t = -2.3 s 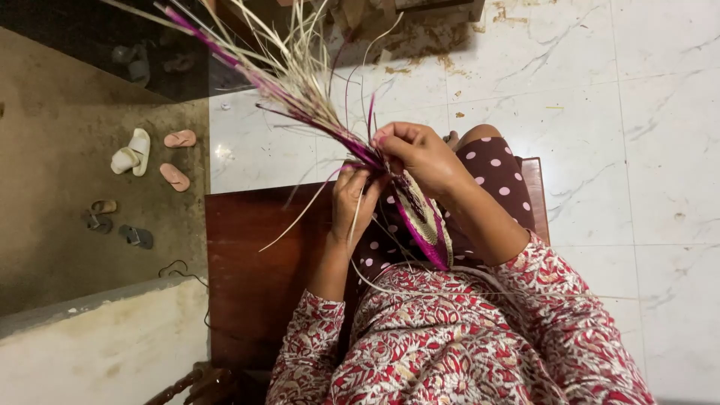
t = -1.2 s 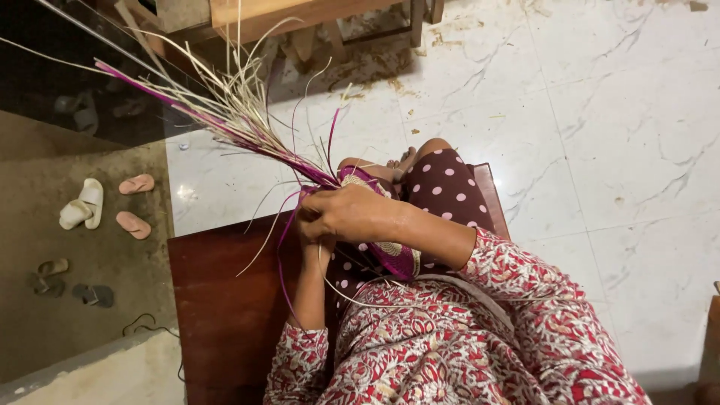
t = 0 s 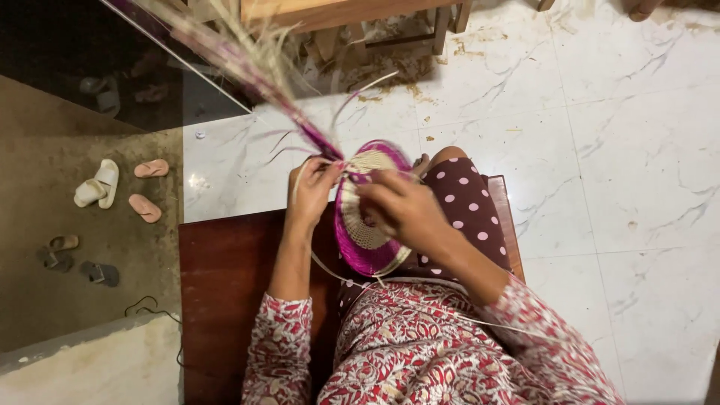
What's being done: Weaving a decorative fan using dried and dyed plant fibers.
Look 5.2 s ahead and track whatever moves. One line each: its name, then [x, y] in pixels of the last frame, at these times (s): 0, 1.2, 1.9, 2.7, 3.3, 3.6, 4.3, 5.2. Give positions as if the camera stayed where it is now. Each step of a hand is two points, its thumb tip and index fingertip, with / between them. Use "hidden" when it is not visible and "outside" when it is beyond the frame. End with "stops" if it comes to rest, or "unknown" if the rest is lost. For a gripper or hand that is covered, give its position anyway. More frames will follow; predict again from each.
magenta and cream woven fan with long loose fibers: [362, 191] [428, 199] [426, 200] [430, 201] [419, 199] [412, 193] [420, 194] [411, 188]
left hand: [342, 164]/[338, 163] [418, 166]/[409, 172] [422, 165]/[409, 181] [400, 194]/[403, 193] [398, 183]/[398, 172] [398, 168]/[391, 173] [403, 162]/[399, 162] [397, 161]/[393, 163]
right hand: [363, 205]/[357, 191] [424, 193]/[423, 194] [428, 192]/[431, 191] [432, 171]/[411, 168] [445, 199]/[444, 191] [420, 211]/[422, 200] [432, 156]/[428, 156] [416, 228]/[427, 239]

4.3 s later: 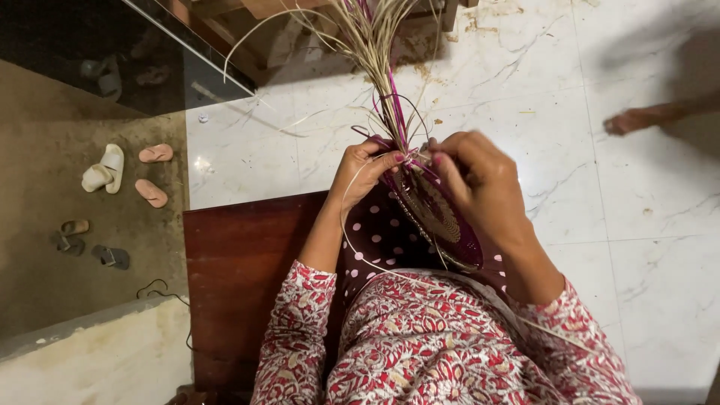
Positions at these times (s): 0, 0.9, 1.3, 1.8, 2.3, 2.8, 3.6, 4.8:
magenta and cream woven fan with long loose fibers: [423, 189] [414, 183] [412, 180] [413, 179] [412, 180] [409, 181] [397, 193] [391, 185]
left hand: [406, 154]/[402, 154] [400, 153]/[395, 155] [394, 154]/[391, 154] [396, 154]/[393, 154] [395, 155]/[392, 154] [386, 157]/[381, 156] [380, 166]/[378, 163] [377, 158]/[372, 152]
right hand: [435, 152]/[431, 151] [418, 227]/[430, 238] [415, 243]/[426, 251] [416, 246]/[417, 247] [413, 251]/[414, 252] [410, 255]/[403, 253] [393, 174]/[396, 168] [397, 223]/[390, 222]

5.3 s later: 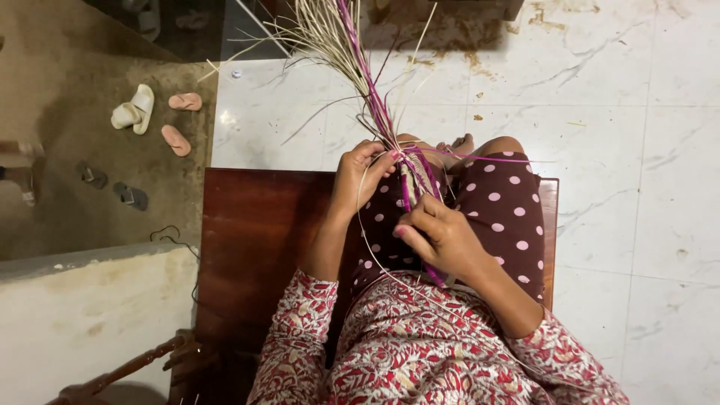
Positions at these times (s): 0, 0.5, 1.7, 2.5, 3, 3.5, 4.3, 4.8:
magenta and cream woven fan with long loose fibers: [416, 186] [436, 182] [446, 189] [445, 192] [450, 188] [450, 187] [460, 193] [452, 192]
left hand: [395, 155]/[393, 154] [426, 148]/[427, 146] [439, 155]/[440, 161] [452, 156]/[447, 154] [448, 156]/[446, 156] [447, 158]/[447, 154] [472, 163]/[469, 159] [453, 156]/[451, 158]
right hand: [400, 229]/[399, 227] [405, 210]/[403, 206] [528, 87]/[525, 89] [451, 165]/[467, 144] [505, 144]/[500, 145] [508, 142]/[503, 143] [470, 119]/[466, 121] [487, 89]/[500, 136]

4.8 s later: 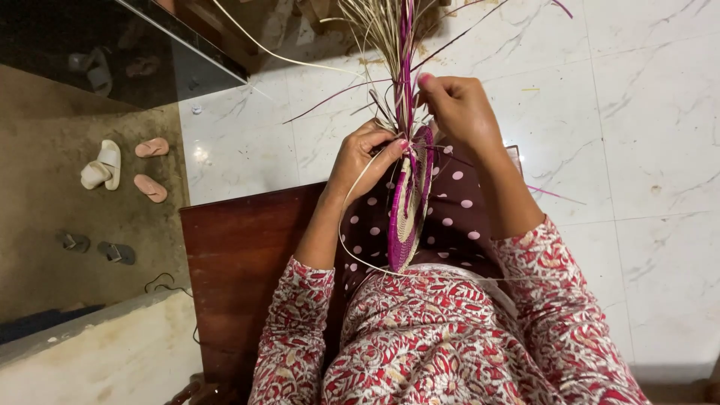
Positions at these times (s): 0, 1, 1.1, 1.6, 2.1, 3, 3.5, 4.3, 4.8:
left hand: [404, 143]/[405, 145] [394, 141]/[395, 152] [394, 139]/[392, 155] [401, 136]/[401, 148] [406, 137]/[404, 149] [404, 137]/[394, 140] [396, 144]/[397, 139] [386, 141]/[382, 141] [402, 143]/[398, 156]
right hand: [419, 72]/[442, 114] [435, 64]/[441, 78] [455, 67]/[445, 74] [422, 105]/[423, 105] [437, 140]/[439, 144] [408, 196]/[406, 194] [420, 167]/[409, 158] [420, 141]/[416, 138] [425, 149]/[425, 144]

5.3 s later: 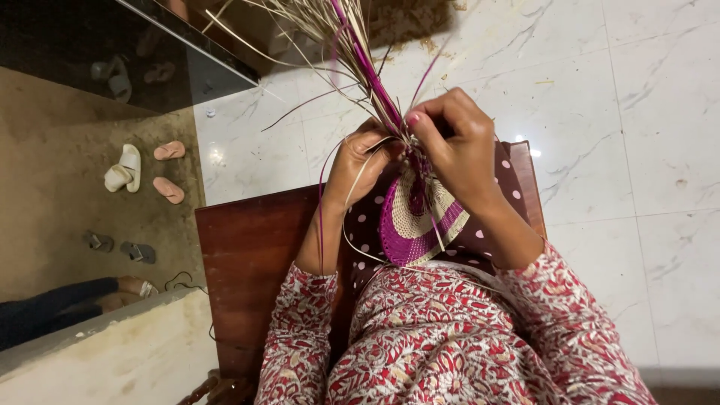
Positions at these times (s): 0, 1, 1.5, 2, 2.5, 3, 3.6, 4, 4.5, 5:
left hand: [409, 143]/[404, 157] [400, 145]/[402, 141] [401, 151]/[400, 152] [406, 152]/[401, 147] [395, 143]/[398, 135] [388, 165]/[391, 164] [392, 164]/[397, 153] [387, 158]/[387, 142] [398, 150]/[392, 149] [397, 147]/[392, 150]
right hand: [411, 114]/[413, 118] [419, 171]/[417, 173] [434, 138]/[420, 145] [448, 107]/[440, 112] [434, 183]/[421, 169] [417, 162]/[399, 160] [433, 150]/[435, 154] [435, 185]/[437, 180] [416, 157]/[420, 157] [402, 131]/[406, 131]

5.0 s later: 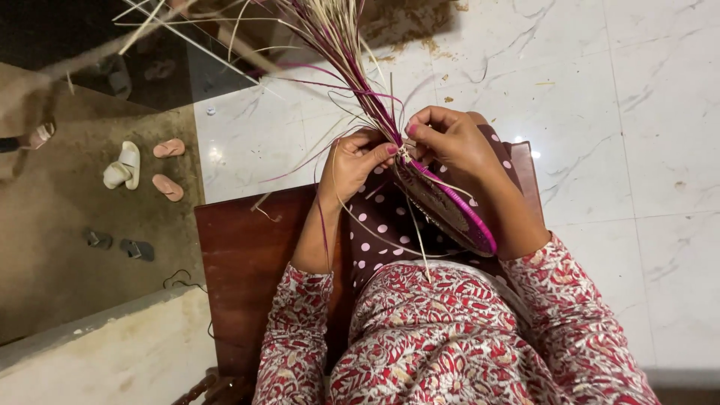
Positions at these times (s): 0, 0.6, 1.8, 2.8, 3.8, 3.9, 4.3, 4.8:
magenta and cream woven fan with long loose fibers: [425, 183] [415, 177] [366, 156] [351, 152] [405, 180] [407, 184] [409, 185] [391, 175]
left hand: [400, 146]/[395, 149] [394, 149]/[392, 144] [331, 125]/[322, 139] [308, 118]/[313, 123] [394, 152]/[391, 151] [391, 151]/[389, 150] [399, 158]/[396, 153] [365, 172]/[367, 169]
right hand: [406, 129]/[410, 130] [399, 208]/[403, 211] [506, 137]/[503, 135] [561, 178]/[559, 183] [397, 165]/[407, 163] [395, 167]/[406, 167] [409, 160]/[402, 164] [428, 156]/[418, 147]

